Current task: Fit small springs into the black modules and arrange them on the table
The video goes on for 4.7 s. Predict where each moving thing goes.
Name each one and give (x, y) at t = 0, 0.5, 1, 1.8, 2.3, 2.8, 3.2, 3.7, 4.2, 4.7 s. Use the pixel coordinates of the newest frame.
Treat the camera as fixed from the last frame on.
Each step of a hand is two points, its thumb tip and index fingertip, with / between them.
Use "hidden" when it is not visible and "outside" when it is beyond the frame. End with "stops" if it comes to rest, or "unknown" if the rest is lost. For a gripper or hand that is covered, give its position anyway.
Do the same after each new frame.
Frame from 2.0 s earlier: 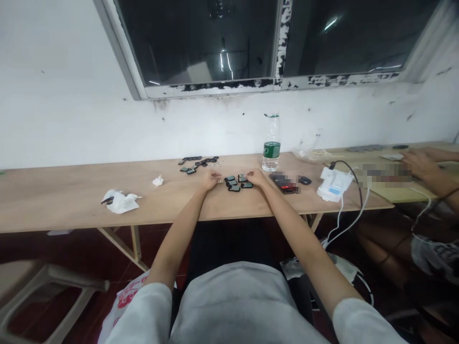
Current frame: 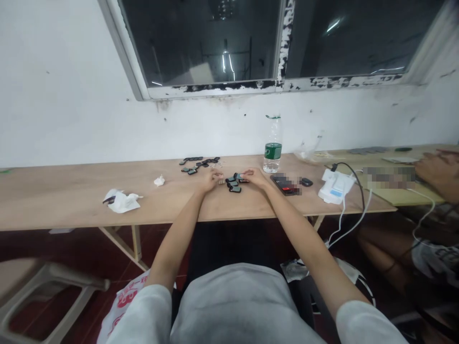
black module with grey face: (240, 177) (236, 177) (235, 179) (244, 182) stops
black module with grey face: (235, 189) (235, 189) (235, 189) (235, 189) (235, 189) (235, 187) (236, 185) (235, 178) (235, 177) (235, 182)
left hand: (223, 176)/(223, 175) (233, 178)/(234, 176) (234, 182)/(234, 172) (221, 178)/(222, 179) (224, 183)/(221, 181) (221, 187)/(220, 182) (222, 184)/(220, 184) (233, 177)/(231, 176) (234, 179)/(234, 174) (236, 186)/(236, 179)
right hand: (238, 177)/(242, 175) (236, 177)/(239, 175) (235, 180)/(238, 177) (247, 181)/(248, 182) (235, 189)/(240, 187) unknown

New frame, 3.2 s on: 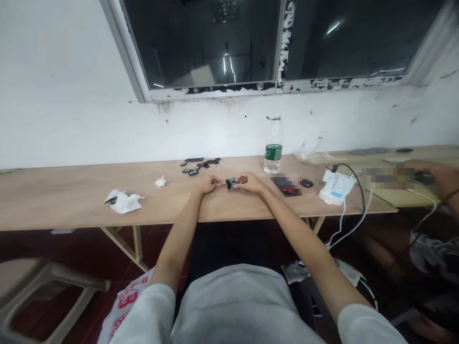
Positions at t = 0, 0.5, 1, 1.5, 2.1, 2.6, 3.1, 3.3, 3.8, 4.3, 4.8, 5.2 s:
left hand: (223, 185)/(221, 185) (233, 178)/(232, 177) (235, 180)/(234, 175) (236, 187)/(237, 180) (238, 192)/(239, 188) (230, 179)/(229, 180) (226, 185)/(224, 184) (226, 185)/(224, 184) (227, 178)/(226, 177) (231, 179)/(232, 178) (232, 185)/(232, 178) (233, 186)/(235, 181)
right hand: (233, 188)/(236, 183) (236, 176)/(239, 176) (236, 177)/(238, 177) (235, 181)/(236, 181) (240, 184)/(238, 184) (242, 182)/(239, 179) (234, 183)/(233, 184) (234, 184)/(234, 184) (235, 178)/(238, 177) (234, 176)/(237, 177) (234, 179)/(235, 179) (234, 180)/(235, 181)

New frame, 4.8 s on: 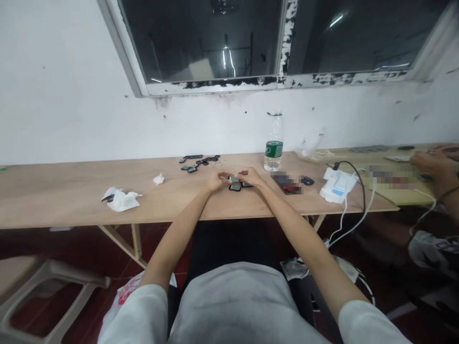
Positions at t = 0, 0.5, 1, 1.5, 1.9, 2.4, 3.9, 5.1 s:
left hand: (232, 182)/(232, 176) (233, 183)/(235, 178) (228, 179)/(230, 177) (225, 181)/(224, 181) (224, 182)/(223, 181) (227, 175)/(229, 173) (231, 178)/(231, 181) (236, 181)/(237, 180)
right hand: (234, 176)/(235, 177) (234, 177)/(234, 179) (234, 190)/(233, 187) (234, 177)/(230, 175) (232, 179)/(232, 177) (234, 172)/(236, 173) (247, 176)/(242, 175) (244, 176)/(241, 177)

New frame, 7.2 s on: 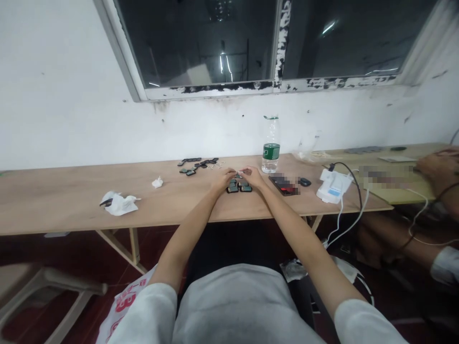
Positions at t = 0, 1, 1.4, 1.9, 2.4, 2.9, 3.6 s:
left hand: (234, 177)/(238, 176) (233, 175)/(238, 172) (221, 173)/(223, 172) (222, 183)/(223, 179) (216, 173)/(215, 178) (217, 178)/(216, 180) (233, 178)/(236, 179)
right hand: (236, 172)/(239, 172) (237, 172)/(240, 172) (245, 176)/(244, 176) (246, 177)/(244, 178) (242, 186)/(248, 186) (241, 182)/(247, 180) (235, 176)/(238, 176)

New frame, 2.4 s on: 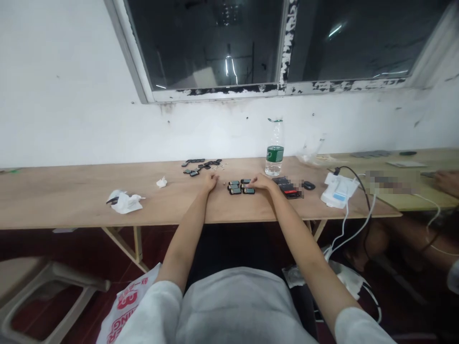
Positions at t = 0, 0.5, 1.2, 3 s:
left hand: (219, 174)/(219, 179) (220, 179)/(220, 181) (236, 180)/(240, 180) unknown
right hand: (245, 188)/(251, 188) (244, 184)/(250, 182) (238, 177)/(241, 177) (247, 182)/(248, 183)

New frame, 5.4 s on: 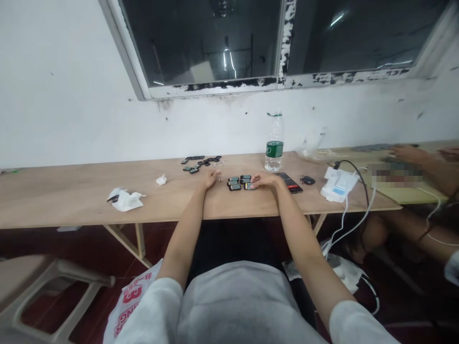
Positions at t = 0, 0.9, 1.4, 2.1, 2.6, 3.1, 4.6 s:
black module with grey face: (249, 185) (241, 175) (241, 173) (241, 172) (248, 183) stops
black module with grey face: (235, 187) (235, 187) (235, 187) (235, 187) (235, 187) (235, 187) (237, 175)
left hand: (220, 171)/(220, 176) (237, 177)/(242, 175) (233, 176)/(241, 173) (232, 170)/(236, 169) (218, 169)/(219, 170) (221, 182)/(218, 177) (232, 175)/(238, 172)
right hand: (250, 190)/(251, 184) (240, 174)/(244, 172) (240, 172)/(245, 171) (241, 171)/(246, 170) (248, 182)/(250, 182) (240, 183)/(243, 184) (237, 173)/(243, 172)

